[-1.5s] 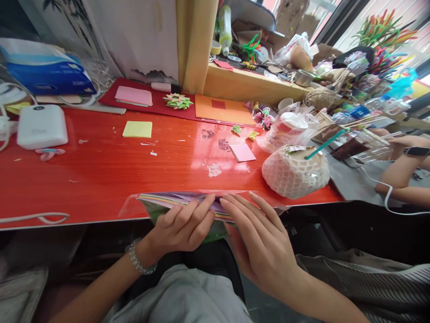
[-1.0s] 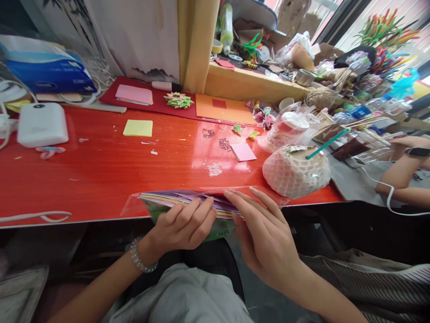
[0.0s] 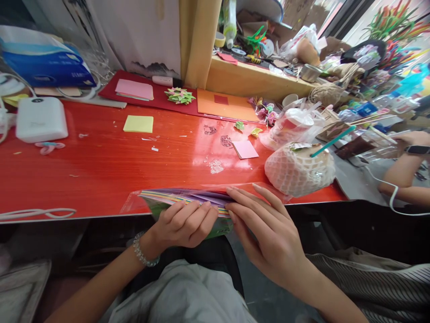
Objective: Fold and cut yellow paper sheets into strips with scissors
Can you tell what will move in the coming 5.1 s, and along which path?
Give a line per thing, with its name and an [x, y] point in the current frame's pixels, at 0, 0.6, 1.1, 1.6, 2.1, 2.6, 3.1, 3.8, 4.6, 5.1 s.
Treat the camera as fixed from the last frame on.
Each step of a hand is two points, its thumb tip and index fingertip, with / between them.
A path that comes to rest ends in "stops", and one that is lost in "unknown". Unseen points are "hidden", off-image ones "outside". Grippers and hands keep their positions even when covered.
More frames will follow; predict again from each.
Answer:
right hand: [235, 215]/[224, 208] [237, 203]/[226, 202] [235, 202]/[227, 205] [235, 206]/[227, 209] [232, 202]/[226, 206] [233, 203]/[226, 207] [231, 203]/[228, 208] [231, 202]/[227, 207] [229, 203]/[227, 208] [232, 201]/[227, 208]

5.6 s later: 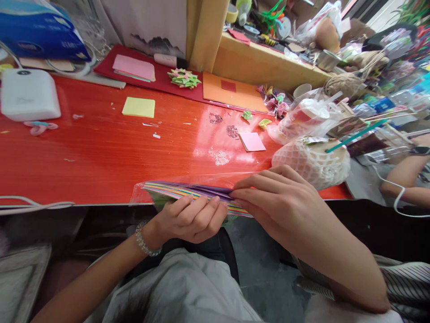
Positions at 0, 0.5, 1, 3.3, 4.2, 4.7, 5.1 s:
green plastic pack of colored paper: [202, 196] [201, 195] [200, 194] [208, 202] [209, 202] [210, 201] [205, 201]
lavender paper sheet: hidden hidden [209, 188] [211, 56] [205, 101] stops
left hand: [213, 206]/[222, 208] [213, 205]/[221, 209] [213, 205]/[220, 208] [187, 192]/[190, 176] [185, 193]/[193, 186] [186, 198]/[195, 203] [188, 198]/[195, 200]
right hand: [243, 196]/[235, 202] [240, 196]/[236, 203] [229, 190]/[230, 197] [247, 101]/[253, 98] [227, 121]/[225, 124] unknown

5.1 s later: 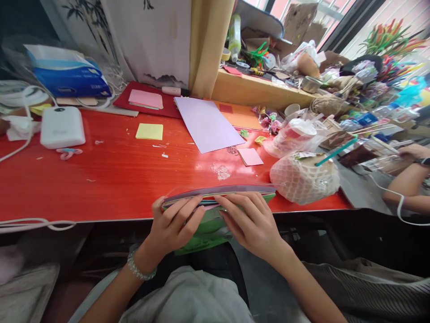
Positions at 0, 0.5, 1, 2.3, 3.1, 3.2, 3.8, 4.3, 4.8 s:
left hand: [196, 212]/[203, 212] [198, 217]/[205, 220] [201, 218]/[209, 211] [209, 217]/[197, 218] [208, 216]/[197, 219] [209, 217]/[197, 219] [208, 216]/[198, 219] [191, 214]/[193, 224] [195, 209]/[195, 212]
right hand: [225, 211]/[217, 199] [232, 212]/[224, 204] [235, 216]/[225, 211] [228, 231]/[219, 230] [227, 231]/[217, 232] [227, 231]/[217, 231] stops

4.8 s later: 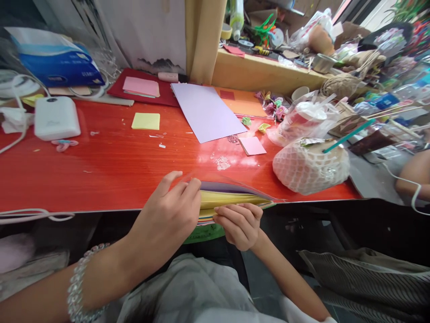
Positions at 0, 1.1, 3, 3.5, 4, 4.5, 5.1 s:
green plastic pack of colored paper: [210, 210] [212, 219] [206, 202] [209, 215] [211, 230] [214, 223] [217, 222]
pale yellow paper sheet: [218, 198] [221, 199] [208, 109] stops
left hand: [188, 200]/[190, 203] [197, 194]/[197, 205] [212, 50]/[200, 40] [204, 226]/[212, 221] [191, 232]/[197, 228] [198, 220]/[201, 219] [195, 220]/[200, 227]
right hand: [222, 223]/[214, 218] [223, 213]/[214, 207] [212, 210]/[204, 205] [217, 217]/[206, 209] [230, 237]/[220, 233] [234, 220]/[222, 215] [233, 221]/[225, 225]

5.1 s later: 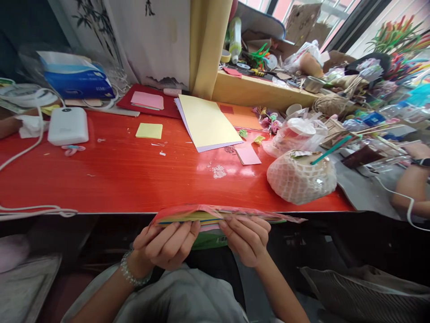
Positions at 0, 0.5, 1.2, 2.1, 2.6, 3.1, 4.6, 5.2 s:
left hand: [189, 224]/[193, 231] [188, 223]/[191, 233] [191, 222]/[195, 222] [177, 211]/[194, 207] [177, 214]/[195, 212] [179, 214]/[198, 211] [187, 210]/[188, 220] [196, 207]/[190, 219]
right hand: [224, 225]/[217, 230] [223, 225]/[218, 233] [223, 222]/[215, 226] [221, 224]/[213, 222] [221, 223]/[212, 219] [222, 221]/[212, 219] [215, 221]/[209, 224] [213, 225]/[208, 228]

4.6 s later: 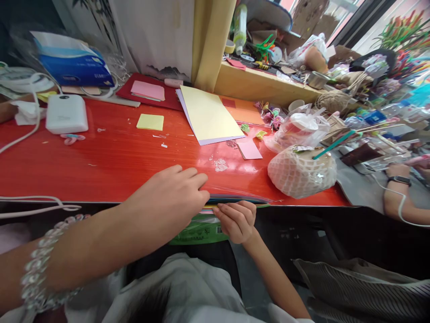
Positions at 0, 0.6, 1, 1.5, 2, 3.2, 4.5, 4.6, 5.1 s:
left hand: [191, 200]/[192, 209] [200, 197]/[193, 209] stops

